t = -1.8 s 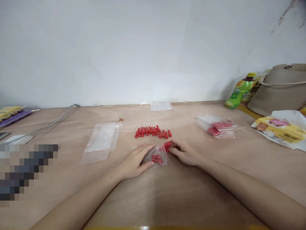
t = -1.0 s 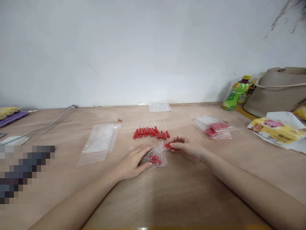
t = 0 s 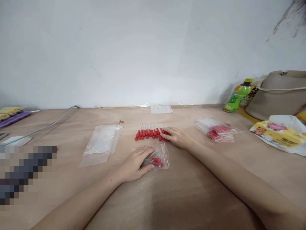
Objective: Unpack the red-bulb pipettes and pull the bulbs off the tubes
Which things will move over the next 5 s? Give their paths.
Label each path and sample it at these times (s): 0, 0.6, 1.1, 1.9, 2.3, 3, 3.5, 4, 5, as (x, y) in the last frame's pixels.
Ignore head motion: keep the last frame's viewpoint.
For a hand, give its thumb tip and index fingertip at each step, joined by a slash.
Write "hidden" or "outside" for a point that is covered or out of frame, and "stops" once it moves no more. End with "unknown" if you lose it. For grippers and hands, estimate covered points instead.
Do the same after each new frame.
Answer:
clear zip bag: (154, 158) (155, 158) (154, 158) (154, 158) (154, 161) hidden hidden hidden (149, 169)
clear zip bag: (214, 128) (214, 128) (214, 128) (214, 128) (214, 128) (214, 128) (214, 128) (214, 128) (208, 126)
bunch of red-bulb pipettes: (155, 162) (155, 162) (155, 162) (157, 157) (167, 150) (179, 116) (160, 129) (161, 131) hidden
right hand: (166, 136)/(160, 136) (168, 141)/(168, 139) (169, 138)/(169, 131) (161, 160)/(160, 159) (167, 154)/(166, 152) (184, 117)/(183, 115) (159, 128)/(156, 128) (164, 158)/(158, 150) (212, 131)/(214, 128)

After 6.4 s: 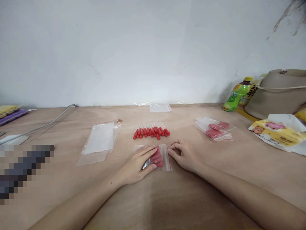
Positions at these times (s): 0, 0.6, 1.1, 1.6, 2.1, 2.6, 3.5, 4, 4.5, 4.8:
clear zip bag: (154, 158) (153, 156) (152, 160) (151, 160) (150, 162) (148, 159) (154, 155) stops
left hand: (155, 166)/(159, 150) (154, 163)/(157, 147) (161, 150)/(164, 152) (158, 145)/(162, 148) (161, 153)/(158, 155) (154, 145)/(159, 146) (151, 163)/(153, 146) stops
right hand: (169, 150)/(170, 153) (172, 156)/(164, 154) (170, 154)/(163, 154) (169, 155)/(163, 154) (166, 153)/(165, 158) (167, 156)/(167, 159) (162, 153)/(160, 149) (161, 159)/(159, 152) (165, 153)/(163, 153) (169, 150)/(167, 150)

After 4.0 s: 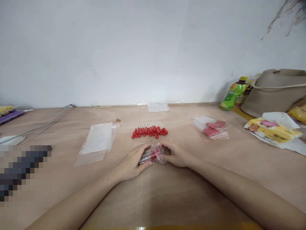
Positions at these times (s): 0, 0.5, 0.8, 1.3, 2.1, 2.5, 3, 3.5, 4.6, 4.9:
red-bulb pipette: hidden (164, 147) (165, 147) (182, 118) (168, 130) (169, 130) (169, 130) hidden hidden hidden
bunch of red-bulb pipettes: hidden hidden hidden hidden (158, 154) (158, 154) (162, 154) (166, 140) (167, 129) (167, 129)
right hand: (159, 158)/(157, 151) (163, 152)/(161, 151) (167, 149)/(165, 149) (186, 120)/(186, 120) (171, 131)/(168, 131) (166, 152)/(165, 151) (161, 162)/(162, 158) (169, 140)/(166, 139) (169, 132)/(166, 127) (168, 141)/(169, 143)

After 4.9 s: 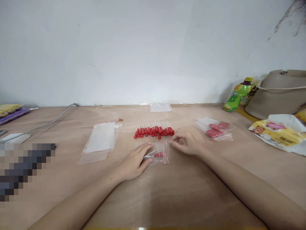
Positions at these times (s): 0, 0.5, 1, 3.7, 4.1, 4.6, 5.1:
clear zip bag: (155, 152) (156, 154) (156, 146) (102, 134) (98, 132) stops
clear zip bag: (212, 126) (212, 126) (212, 126) (207, 117) (157, 147) (157, 159) (156, 157)
red-bulb pipette: (155, 155) (161, 151) (177, 118) (173, 131) (173, 131) hidden hidden
left hand: (151, 159)/(154, 146) (152, 164)/(154, 145) (154, 169)/(159, 152) (108, 140)/(100, 137) (105, 131)/(101, 125) (155, 165)/(161, 152) (158, 158)/(163, 149)
right hand: (171, 141)/(172, 143) (166, 152)/(167, 151) (181, 120)/(183, 118) (213, 117)/(213, 117) (173, 153)/(166, 148) (173, 152)/(173, 151) (170, 155)/(170, 154)

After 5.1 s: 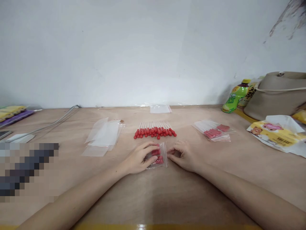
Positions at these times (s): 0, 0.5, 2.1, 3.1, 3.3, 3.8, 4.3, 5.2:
clear zip bag: (154, 157) (153, 160) (153, 161) (150, 159) (148, 157) (153, 156) (156, 156) (156, 155)
bunch of red-bulb pipettes: hidden hidden hidden hidden hidden hidden (158, 153) (168, 149)
left hand: (156, 158)/(162, 149) (161, 151)/(169, 151) (161, 152)/(163, 153) (157, 146)/(161, 149) (153, 143)/(159, 144) (149, 165)/(152, 148) (153, 163)/(155, 149) (153, 162)/(157, 149)
right hand: (169, 155)/(168, 155) (169, 153)/(170, 157) (168, 156)/(169, 158) (167, 153)/(166, 156) (167, 157)/(167, 157) (164, 152)/(164, 154) (162, 160)/(161, 153) (166, 154)/(163, 151)

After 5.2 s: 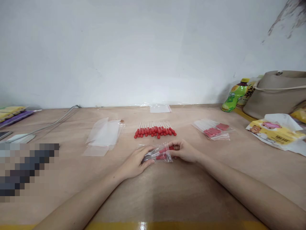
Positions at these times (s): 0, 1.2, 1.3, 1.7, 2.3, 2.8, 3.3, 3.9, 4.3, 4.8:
bunch of red-bulb pipettes: (168, 148) (178, 130) (178, 130) (176, 131) (176, 131) (176, 131) hidden hidden hidden hidden
bunch of red-bulb pipettes: (159, 156) (159, 156) (159, 156) (159, 156) (159, 156) (164, 155) (187, 123) (172, 129) (175, 130) (175, 130)
left hand: (154, 161)/(157, 149) (153, 160)/(155, 148) (153, 160)/(155, 148) (153, 161)/(155, 148) (153, 164)/(155, 148) (153, 165)/(156, 148) (153, 165)/(156, 148) (153, 166)/(156, 147) (153, 167)/(156, 149) (153, 172)/(155, 152)
right hand: (166, 153)/(163, 150) (184, 135)/(178, 126) (183, 135)/(178, 126) (180, 136)/(175, 129) (170, 155)/(166, 151) (165, 159)/(166, 156) (192, 118)/(188, 114) (175, 130)/(165, 125) (173, 142)/(168, 139) (171, 173)/(166, 162)

